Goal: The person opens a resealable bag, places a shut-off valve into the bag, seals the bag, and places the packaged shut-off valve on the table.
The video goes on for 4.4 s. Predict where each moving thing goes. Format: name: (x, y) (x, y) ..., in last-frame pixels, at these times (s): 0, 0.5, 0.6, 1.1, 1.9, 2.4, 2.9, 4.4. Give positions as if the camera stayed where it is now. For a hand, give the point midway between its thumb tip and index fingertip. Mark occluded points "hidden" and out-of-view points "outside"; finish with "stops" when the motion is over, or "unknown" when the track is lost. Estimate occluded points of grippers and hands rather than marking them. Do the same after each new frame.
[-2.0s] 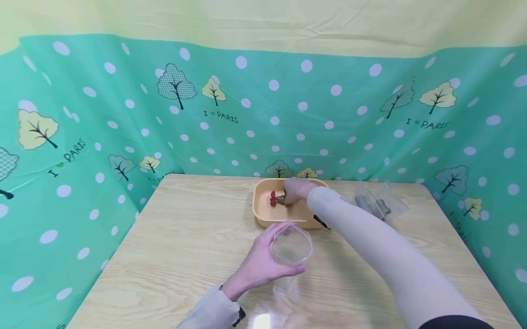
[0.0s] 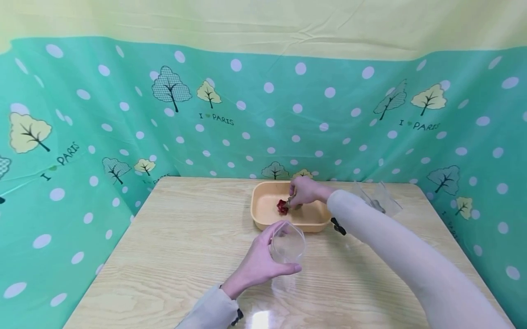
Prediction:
brass shut-off valve with red handwheel: (286, 204) (292, 208) (293, 208) (294, 201) (301, 194) (303, 193) (305, 196) (294, 227)
clear resealable plastic bag: (287, 255) (287, 256) (287, 256) (289, 255) (290, 251) (291, 249) (293, 247) (295, 254)
left hand: (292, 244) (292, 246) (292, 246) (294, 246) (295, 239) (295, 237) stops
right hand: (289, 203) (291, 205) (292, 204) (297, 198) (304, 191) (303, 189) (306, 191) (291, 220)

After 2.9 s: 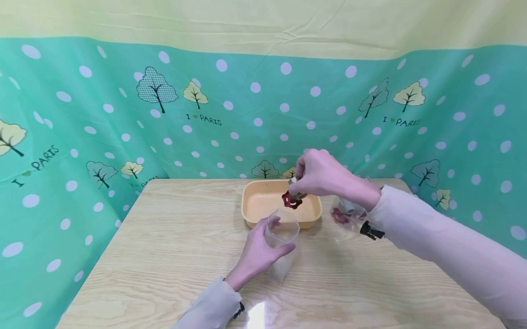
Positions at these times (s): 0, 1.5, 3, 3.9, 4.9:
brass shut-off valve with red handwheel: (293, 194) (282, 224) (281, 236) (282, 242) hidden
clear resealable plastic bag: (283, 244) (285, 251) (285, 255) (284, 259) (281, 263)
right hand: (293, 189) (280, 218) (281, 230) (284, 232) (280, 239)

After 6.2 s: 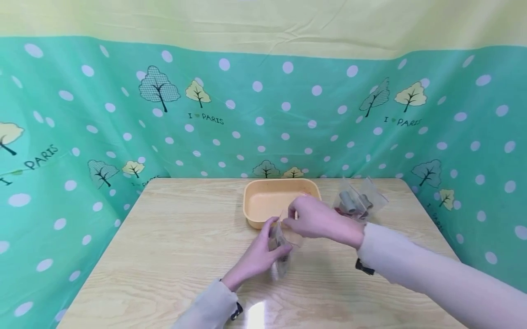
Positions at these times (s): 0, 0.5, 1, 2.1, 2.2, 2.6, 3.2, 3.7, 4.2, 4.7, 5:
brass shut-off valve with red handwheel: (282, 255) (282, 252) (281, 253) (294, 265) stops
clear resealable plastic bag: (284, 248) (285, 247) (284, 249) (294, 259) (294, 259) (293, 260) (290, 267) (291, 266) (290, 266) stops
left hand: (281, 230) (274, 222) (274, 232) (273, 245) stops
right hand: (287, 229) (295, 260) (303, 250) (319, 240) (318, 238) (297, 239) (272, 247) (273, 248) (277, 247) (281, 246) (285, 247)

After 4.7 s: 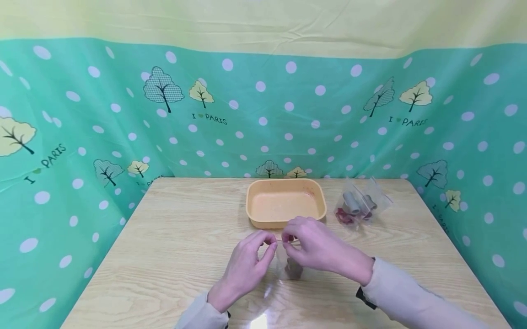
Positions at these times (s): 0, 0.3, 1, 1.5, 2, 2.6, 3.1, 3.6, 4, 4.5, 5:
right hand: (284, 247) (287, 248) (292, 247) (295, 247) (290, 248) (297, 248) (300, 248) (303, 248) (304, 248) (309, 248) (314, 248)

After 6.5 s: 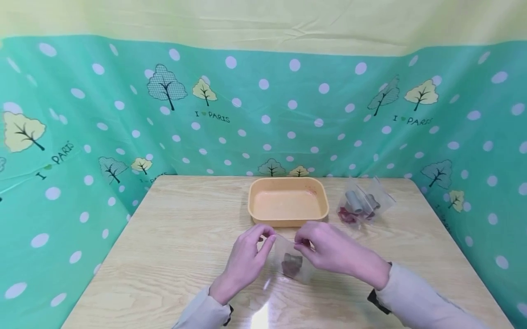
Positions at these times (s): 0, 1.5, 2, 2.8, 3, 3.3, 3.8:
brass shut-off valve with red handwheel: (291, 265) (302, 252) (315, 243) (333, 235) (336, 233) (340, 231) (338, 224)
clear resealable plastic bag: (292, 259) (305, 248) (319, 238) (338, 230) (341, 228) (346, 226) (345, 221)
left hand: (273, 238) (262, 232) (261, 232) (263, 234) stops
right hand: (294, 251) (305, 239) (321, 228) (342, 219) (346, 217) (351, 214) (348, 206)

